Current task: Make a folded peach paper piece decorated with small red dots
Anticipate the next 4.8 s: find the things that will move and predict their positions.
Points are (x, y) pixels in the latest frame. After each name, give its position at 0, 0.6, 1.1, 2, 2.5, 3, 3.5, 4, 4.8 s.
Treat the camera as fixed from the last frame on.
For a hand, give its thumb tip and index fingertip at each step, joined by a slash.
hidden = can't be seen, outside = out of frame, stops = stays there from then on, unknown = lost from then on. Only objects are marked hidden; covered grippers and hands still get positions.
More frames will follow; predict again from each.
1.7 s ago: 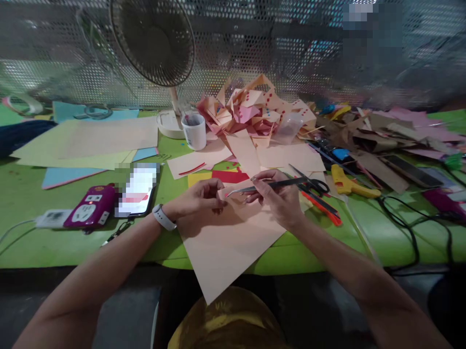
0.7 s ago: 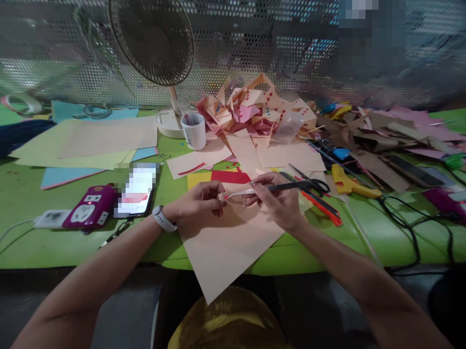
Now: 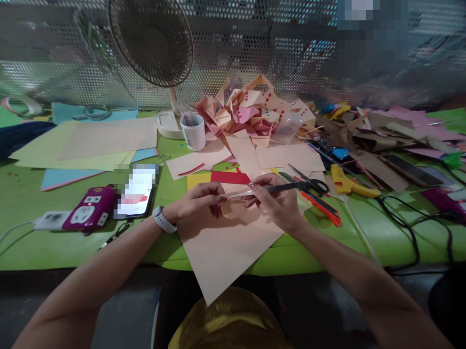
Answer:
black-handled tweezers: (269, 190) (270, 190) (270, 191) (277, 190) (270, 191) (271, 191) (271, 191) (271, 192) (261, 199)
right hand: (250, 186)/(250, 186) (251, 184)/(252, 184) (250, 187)/(250, 185) (263, 184)/(258, 186) (252, 188)/(252, 186) (251, 187)/(249, 185) (250, 187)/(250, 185) (250, 189)/(250, 188) (243, 197)/(234, 188)

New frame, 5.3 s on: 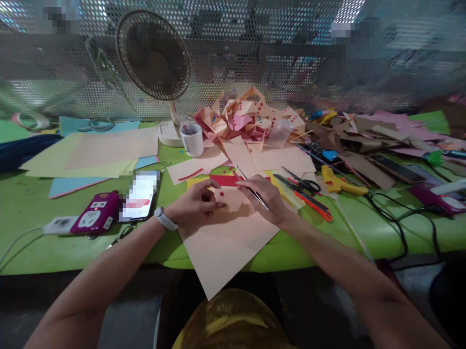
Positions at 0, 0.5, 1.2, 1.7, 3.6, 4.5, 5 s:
folded peach paper strip: (233, 198) (229, 190) (227, 181) (221, 164) (231, 181) stops
black-handled tweezers: (253, 193) (267, 190) (257, 220) stops
yellow hot glue gun: (337, 182) (337, 182) (337, 182) hidden hidden (249, 199) (248, 200)
small red paper dot: (221, 194) (210, 186) (207, 181) (198, 171) (207, 183) stops
left hand: (227, 206)/(220, 195) (216, 196)/(206, 187) (213, 191)/(204, 182) (206, 183)/(196, 173) (213, 197)/(205, 184) stops
right hand: (242, 191)/(234, 187) (261, 191)/(251, 185) (291, 200)/(281, 196) unknown

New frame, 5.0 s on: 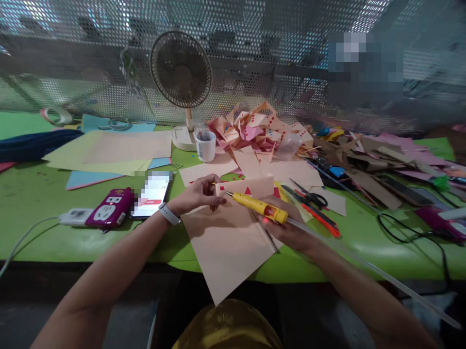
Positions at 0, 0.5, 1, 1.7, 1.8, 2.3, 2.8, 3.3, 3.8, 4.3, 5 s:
folded peach paper strip: (245, 188) (244, 189) (244, 189) (242, 190) (243, 191) (242, 187) (234, 175) (232, 168) stops
black-handled tweezers: (268, 235) (268, 235) (268, 235) (268, 235) (268, 235) (268, 235) (268, 235) (268, 235) (270, 220) (288, 204) (277, 172)
yellow hot glue gun: (261, 207) (255, 213) (253, 216) (293, 214) (306, 206) (344, 197) stops
small red paper dot: (222, 188) (222, 188) (222, 188) (222, 189) (222, 189) (222, 185) (214, 177) (210, 171) (210, 172) (210, 171) (208, 169)
left hand: (225, 202)/(219, 191) (225, 201)/(219, 192) (226, 201)/(218, 192) (226, 201)/(218, 192) (226, 202)/(218, 192) (227, 199)/(220, 189) (219, 189)/(213, 181) (215, 184)/(208, 174) (216, 185)/(208, 175) (216, 184)/(208, 174) (215, 181)/(205, 173)
right hand: (261, 219)/(254, 208) (258, 220)/(249, 206) (256, 218)/(248, 206) (285, 221)/(281, 202) (296, 212)/(293, 196) (337, 203)/(342, 194) (347, 206)/(342, 196) (277, 234)/(287, 231) (272, 237)/(281, 238) (289, 207)/(282, 202) (271, 165)/(268, 173)

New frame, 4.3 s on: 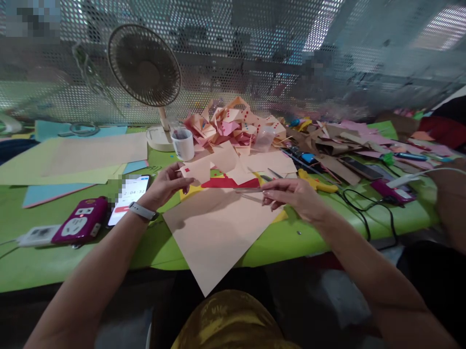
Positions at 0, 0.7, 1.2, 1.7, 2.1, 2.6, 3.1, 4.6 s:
folded peach paper strip: (209, 164) (207, 162) (208, 163) (209, 164) (210, 167) (222, 181) (221, 185) (227, 204)
black-handled tweezers: (258, 190) (252, 164) (246, 165) (245, 166) (256, 160) (244, 172) (242, 177) (241, 180)
small red paper dot: (187, 169) (185, 167) (186, 169) (187, 169) (190, 172) (201, 180) (204, 185) (209, 201)
small red paper dot: hidden hidden hidden hidden hidden (211, 180) (208, 190) (211, 206)
left hand: (194, 182)/(186, 172) (193, 179)/(183, 172) (194, 179)/(184, 173) (195, 181)/(185, 172) (197, 184)/(188, 174) (205, 190)/(199, 182) (207, 196)/(202, 186) (209, 213)/(208, 203)
right hand: (264, 194)/(259, 191) (247, 158)/(246, 166) (241, 160)/(241, 170) (240, 160)/(241, 169) (251, 152)/(250, 162) (241, 162)/(239, 170) (235, 169)/(234, 177) (229, 178)/(232, 185)

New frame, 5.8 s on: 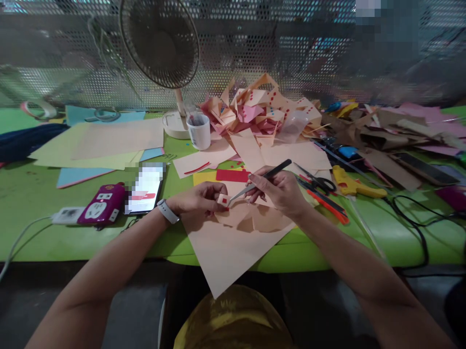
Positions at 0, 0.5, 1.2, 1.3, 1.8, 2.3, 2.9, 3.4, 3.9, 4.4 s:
folded peach paper strip: (246, 201) (246, 201) (242, 194) (243, 195) (243, 194) (241, 192) (233, 200) (236, 201) stops
black-handled tweezers: (262, 178) (262, 181) (265, 178) (264, 178) (265, 178) (263, 178) (250, 187) (251, 185) (248, 186) (246, 189)
left hand: (230, 213)/(221, 203) (229, 212)/(220, 203) (226, 210)/(219, 199) (227, 209)/(220, 199) (228, 209)/(219, 199) (229, 209)/(219, 201) (227, 206)/(219, 199) (231, 205)/(225, 195) (233, 208)/(224, 202) (233, 210)/(225, 204)
right hand: (248, 176)/(250, 184) (248, 182)/(249, 186) (252, 174)/(254, 182) (252, 175)/(253, 182) (252, 174)/(254, 181) (251, 173)/(253, 181) (236, 197)/(229, 191) (237, 197)/(229, 190) (229, 204)/(227, 190) (229, 202)/(232, 193)

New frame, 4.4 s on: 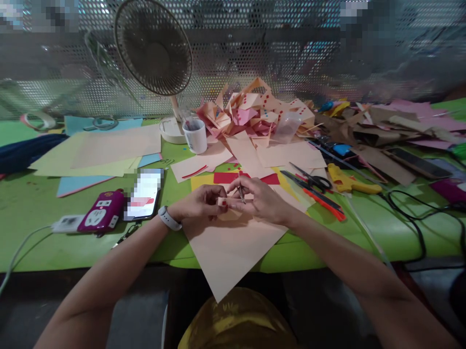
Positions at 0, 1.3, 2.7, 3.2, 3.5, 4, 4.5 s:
folded peach paper strip: (233, 204) (237, 209) (235, 188) (240, 190) (240, 200) (242, 193) (240, 194)
black-handled tweezers: (241, 190) (247, 188) (287, 197) (287, 197) hidden hidden hidden
yellow hot glue gun: (346, 181) (346, 181) (344, 177) (390, 169) (289, 201) (265, 209) (260, 209)
small red paper dot: hidden (223, 206) (206, 188) (213, 193) (216, 197) (217, 200) (217, 201)
small red paper dot: hidden (227, 211) (211, 191) (218, 196) (221, 202) stops
left hand: (230, 212)/(222, 206) (228, 215)/(219, 213) (214, 198)/(201, 195) (220, 202)/(209, 202) (221, 207)/(211, 206) (221, 209)/(213, 208) (220, 211)/(215, 209)
right hand: (225, 204)/(228, 195) (235, 201)/(233, 192) (353, 188)/(347, 166) (364, 177)/(357, 170) (282, 210)/(279, 206) (263, 217)/(261, 208) (259, 217)/(257, 207)

